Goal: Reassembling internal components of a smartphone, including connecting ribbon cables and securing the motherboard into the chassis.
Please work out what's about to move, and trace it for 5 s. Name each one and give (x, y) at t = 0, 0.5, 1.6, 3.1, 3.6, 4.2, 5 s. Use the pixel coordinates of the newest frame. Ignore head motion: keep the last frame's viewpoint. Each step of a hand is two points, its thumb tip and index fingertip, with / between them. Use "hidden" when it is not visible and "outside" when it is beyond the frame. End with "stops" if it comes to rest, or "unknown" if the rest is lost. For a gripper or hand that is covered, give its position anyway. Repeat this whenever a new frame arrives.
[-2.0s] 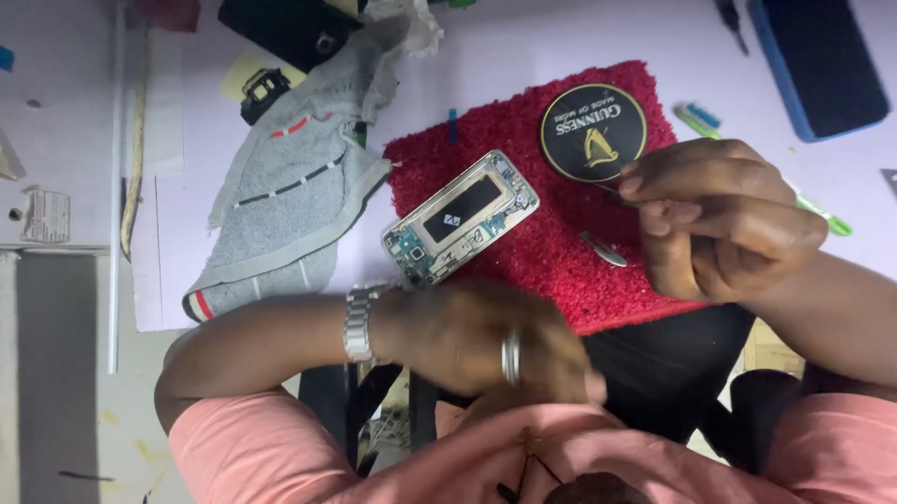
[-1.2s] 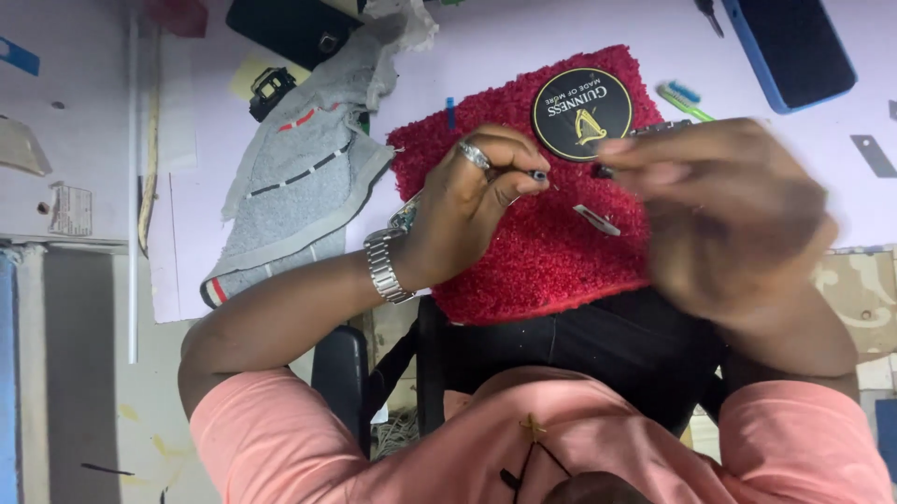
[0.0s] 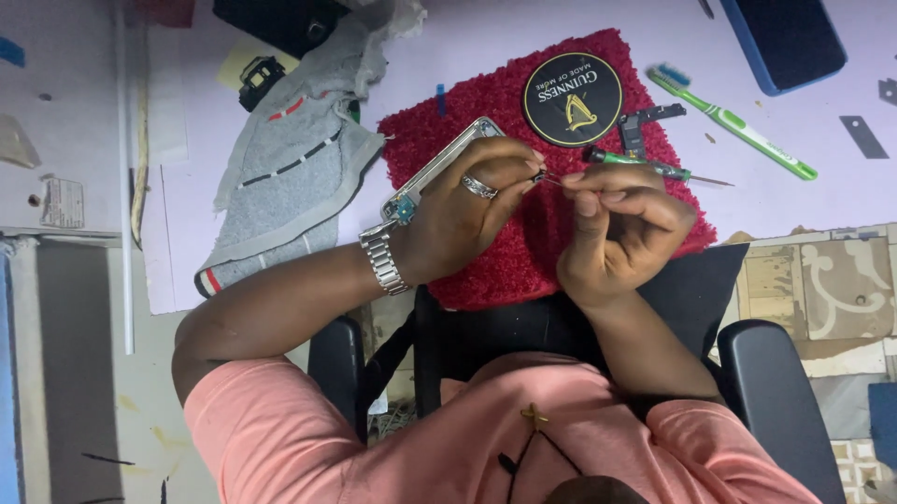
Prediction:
thin metal needle: (561, 183) (560, 187) (561, 192) (569, 193) (565, 190) (625, 185) (733, 176)
left hand: (535, 179)/(543, 165) (531, 181)/(542, 174) (542, 186)/(545, 187) (539, 187)/(543, 187) (538, 186)/(542, 187) (544, 228)/(549, 223) (520, 360)/(539, 345)
right hand: (592, 193)/(612, 202) (608, 182)/(625, 184) (610, 190)/(621, 192) (623, 200)/(635, 202) (615, 197)/(632, 200) (632, 175)/(655, 174) (723, 144)/(729, 170)

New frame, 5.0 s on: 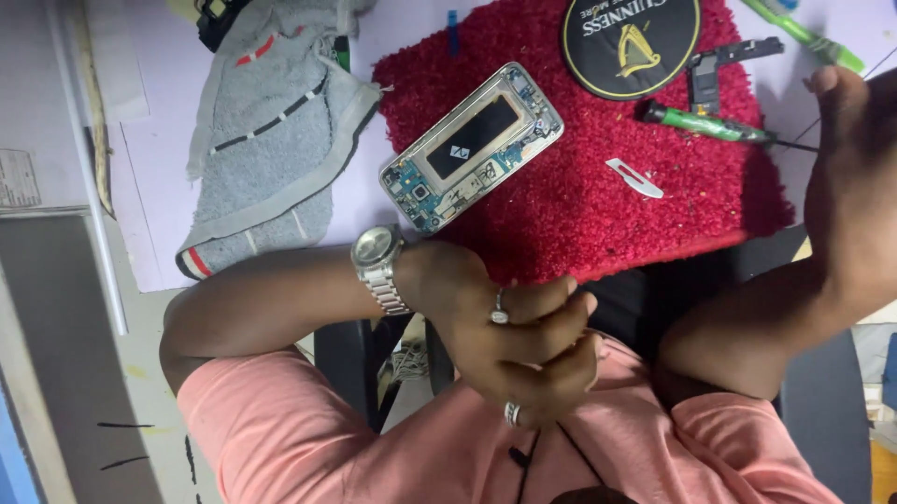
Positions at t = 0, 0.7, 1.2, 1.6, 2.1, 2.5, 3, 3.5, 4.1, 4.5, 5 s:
opened smartphone chassis: (471, 147) (471, 147) (471, 147) (471, 147) (471, 147) (471, 147) (471, 147) (498, 117) (518, 160) (518, 208) (510, 229)
small black phone component: hidden (593, 172) (604, 162) (774, 147) (649, 314) (626, 246) (640, 227) (745, 167) (648, 170) (645, 161) (560, 151)
left hand: (560, 371)/(582, 350) (589, 172)/(571, 165) (595, 179)/(596, 153) (541, 100)/(524, 84) (666, 327)/(627, 349) (611, 283)/(566, 152) (615, 282)/(571, 140) (527, 177)/(464, 52) (576, 220)/(478, 53) (549, 222)/(493, 90) (543, 196)/(525, 142)
right hand: (836, 71)/(835, 107) (593, 209)/(603, 168) (607, 171)/(621, 154) (783, 162)/(790, 137) (654, 291)/(653, 257) (648, 248)/(632, 221) (674, 233)/(668, 221) (782, 171)/(796, 178) (665, 174)/(684, 132) (658, 175)/(673, 161) (562, 159)/(583, 159)

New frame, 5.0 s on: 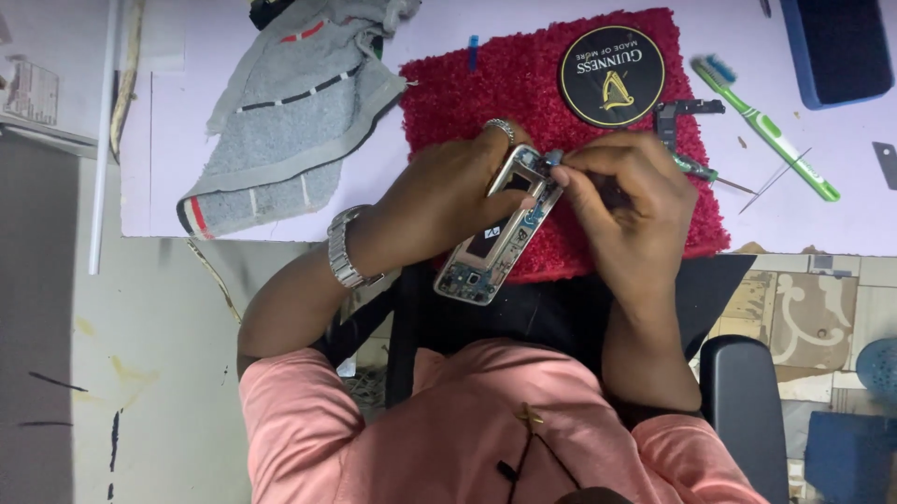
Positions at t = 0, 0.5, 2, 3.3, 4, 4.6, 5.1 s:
opened smartphone chassis: (499, 228) (528, 209) (534, 216) (551, 222) (556, 219) (566, 221) (569, 221)
left hand: (531, 203)/(521, 157) (549, 167)/(550, 142) (536, 171)/(550, 144) (550, 183)/(556, 163) (545, 186)/(557, 163) (546, 212)/(554, 178) (547, 220)/(557, 181)
right hand: (553, 165)/(569, 167) (573, 166)/(586, 165) (558, 167)/(563, 161) (565, 178)/(606, 160) (594, 185)/(594, 166) (585, 202)/(599, 184) (584, 200)/(598, 188)

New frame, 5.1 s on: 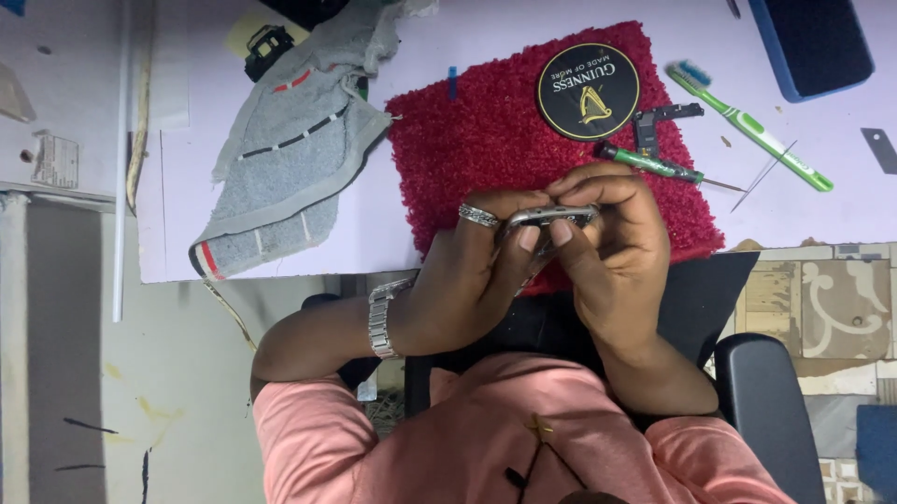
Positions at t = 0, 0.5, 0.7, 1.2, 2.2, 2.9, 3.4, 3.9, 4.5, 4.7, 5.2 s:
opened smartphone chassis: (547, 238) (546, 238) (543, 238) (533, 246) (543, 245) (537, 255) (539, 252) (511, 234) (466, 235) (466, 228) (464, 221)
green precision screwdriver: (659, 167) (659, 167) (659, 167) (659, 167) (659, 167) (659, 167) (659, 167) (659, 167) (633, 162) (637, 169) (771, 100)
left hand: (525, 239)/(533, 201) (524, 240)/(530, 204) (525, 243)/(530, 204) (525, 234)/(518, 205) (537, 243)/(534, 209) (524, 219)/(527, 189) (534, 224)/(518, 164) (516, 191)/(492, 119) (460, 213)/(525, 154) (475, 228)/(539, 149) (506, 232)/(529, 190)
right hand: (559, 217)/(572, 204) (558, 224)/(569, 207) (556, 223)/(567, 205) (543, 235)/(556, 209) (556, 230)/(567, 213) (564, 235)/(564, 184) (555, 208)/(557, 196) (601, 173)/(604, 155) (645, 159)/(636, 111) (631, 182)/(625, 151) (780, 89)/(859, 52)

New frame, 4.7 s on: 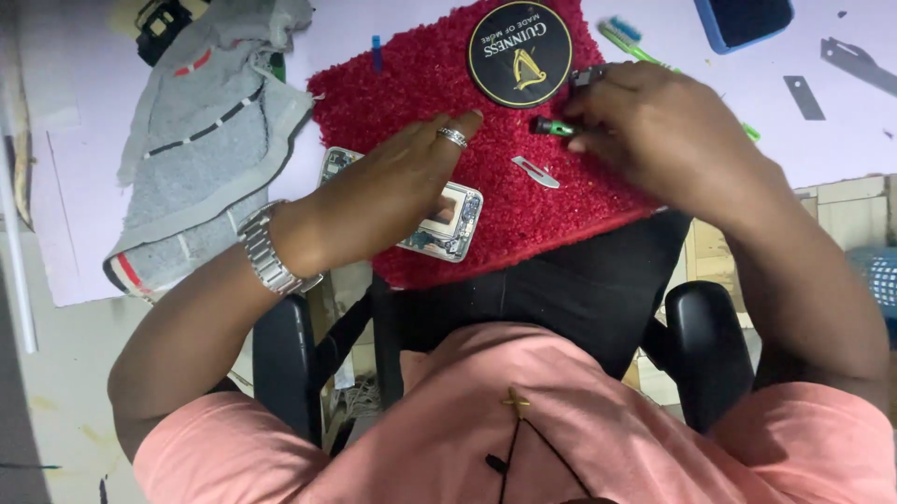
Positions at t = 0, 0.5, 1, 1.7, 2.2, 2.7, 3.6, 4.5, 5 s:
opened smartphone chassis: (413, 210) (410, 203) (409, 204) (410, 203) (386, 207) (387, 208) (440, 195) stops
green precision screwdriver: (582, 133) (701, 55) (705, 62) (766, 77) (768, 97) (769, 90) (607, 101) (592, 116) (592, 120)
left hand: (424, 209)/(480, 120) (455, 210)/(474, 164) (449, 208)/(473, 174) (457, 210)/(476, 178) (423, 217)/(438, 181) (425, 216)/(439, 185) (473, 174)/(483, 119) (495, 193)/(487, 188) (494, 193)/(481, 179)
right hand: (578, 146)/(569, 114) (714, 39)/outside (714, 58)/(809, 19) (811, 63)/outside (799, 81)/(883, 60) (785, 80)/(862, 55) (616, 94)/(692, 50) (603, 107)/(670, 55) (602, 113)/(674, 67)

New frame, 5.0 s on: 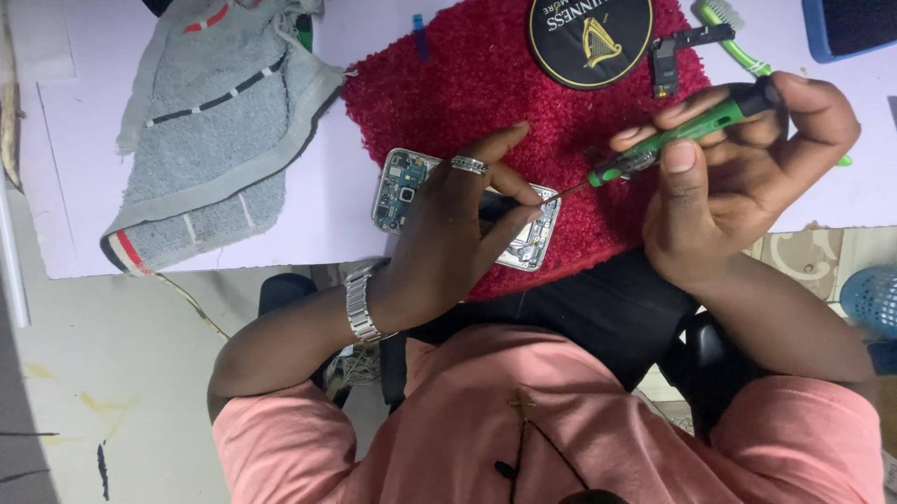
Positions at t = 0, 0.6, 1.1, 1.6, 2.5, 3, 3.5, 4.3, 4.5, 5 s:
green precision screwdriver: (662, 143) (667, 155) (664, 167) (640, 185) (600, 194) (597, 206) (620, 179) (611, 191) (599, 209) (594, 204)
left hand: (534, 211)/(522, 195) (532, 225)/(532, 148) (520, 283)/(535, 148) (521, 283)/(533, 150) (518, 277)/(535, 152) (513, 274)/(525, 145) (519, 276)/(531, 147) (516, 274)/(525, 150) stops
right hand: (679, 140)/(783, 97) (679, 157)/(789, 121) (675, 163)/(774, 137) (654, 184)/(746, 167) (555, 236)/(576, 168) (563, 242)/(587, 208) (579, 202)/(552, 133) (556, 218)/(581, 167) (579, 225)/(548, 195) (582, 220)/(574, 175)

